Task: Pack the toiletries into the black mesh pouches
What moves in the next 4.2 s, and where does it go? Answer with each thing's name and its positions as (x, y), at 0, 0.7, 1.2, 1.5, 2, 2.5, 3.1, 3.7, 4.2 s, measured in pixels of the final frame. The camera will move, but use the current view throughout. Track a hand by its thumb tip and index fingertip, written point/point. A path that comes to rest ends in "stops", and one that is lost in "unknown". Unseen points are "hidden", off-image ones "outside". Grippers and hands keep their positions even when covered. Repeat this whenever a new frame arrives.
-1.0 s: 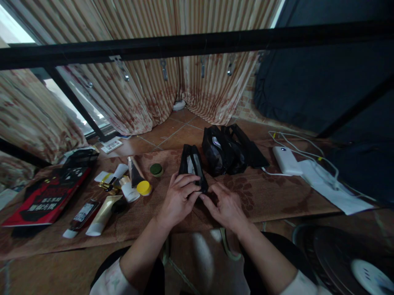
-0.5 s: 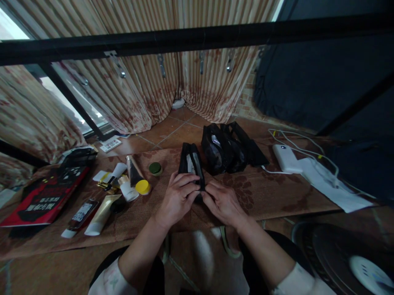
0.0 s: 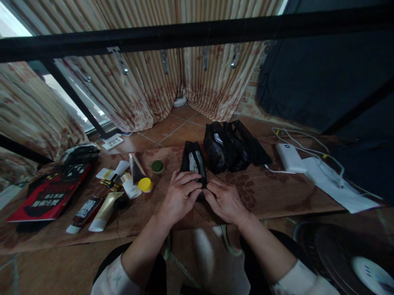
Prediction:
small black mesh pouch with white contents: (194, 165) (194, 165) (195, 169) (193, 173) (194, 172) stops
left hand: (201, 188)/(203, 189) (202, 188)/(204, 188) (203, 201)/(203, 174) (185, 205)/(180, 180) (188, 196)/(178, 195) (186, 192)/(180, 197) (183, 191)/(181, 199) (188, 200)/(177, 200) (189, 201)/(182, 200)
right hand: (205, 191)/(205, 197) (203, 195)/(206, 197) (202, 198)/(209, 203) (208, 202)/(223, 208) (206, 199)/(213, 205) (204, 198)/(209, 204) (205, 197)/(211, 203) (206, 199)/(212, 204) (206, 202)/(208, 203)

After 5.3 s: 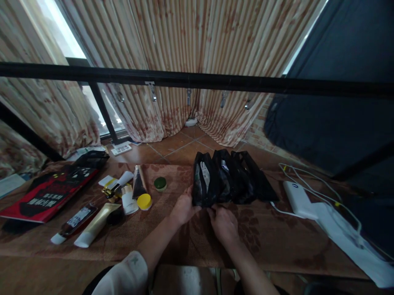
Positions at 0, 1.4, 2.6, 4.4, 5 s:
small black mesh pouch with white contents: (206, 179) (206, 176) (212, 171) (212, 169) (215, 169)
left hand: (199, 207)/(198, 191) (194, 204)/(200, 192) (219, 202)/(220, 193) (241, 187)/(239, 183) (244, 188)/(244, 182)
right hand: (211, 209)/(210, 211) (206, 214)/(203, 218) (223, 205)/(221, 205) (220, 217)/(219, 216) (220, 220)/(217, 219)

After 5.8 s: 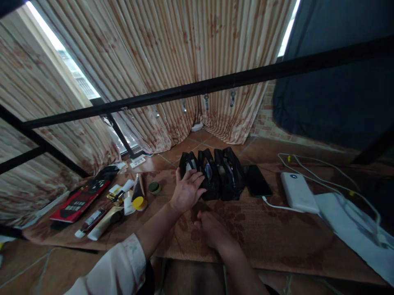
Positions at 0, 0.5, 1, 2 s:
left hand: (205, 189)/(206, 179) (206, 188)/(207, 179) (203, 185)/(207, 170) (202, 188)/(200, 174)

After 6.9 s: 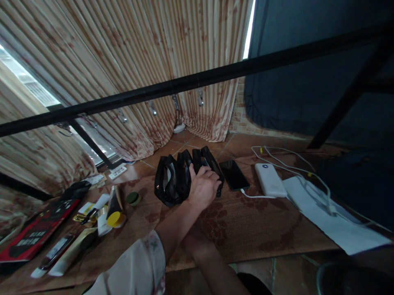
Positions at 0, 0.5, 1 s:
left hand: (220, 182)/(220, 182) (220, 183)/(219, 183) (180, 201)/(181, 189)

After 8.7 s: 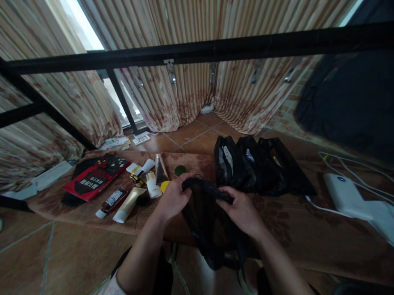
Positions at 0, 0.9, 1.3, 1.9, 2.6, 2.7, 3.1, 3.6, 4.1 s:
large black mesh bag: (214, 224) (215, 221) (211, 230) (212, 232) (211, 240) (214, 241) (215, 239) (211, 239) (218, 241)
left hand: (190, 190)/(197, 175) (182, 182)/(188, 170) (196, 193)/(199, 172) (197, 188)/(192, 187) (214, 198)/(210, 187) (212, 195)/(209, 186) (207, 189)/(207, 192) (208, 190)/(205, 192) (212, 192)/(213, 191)

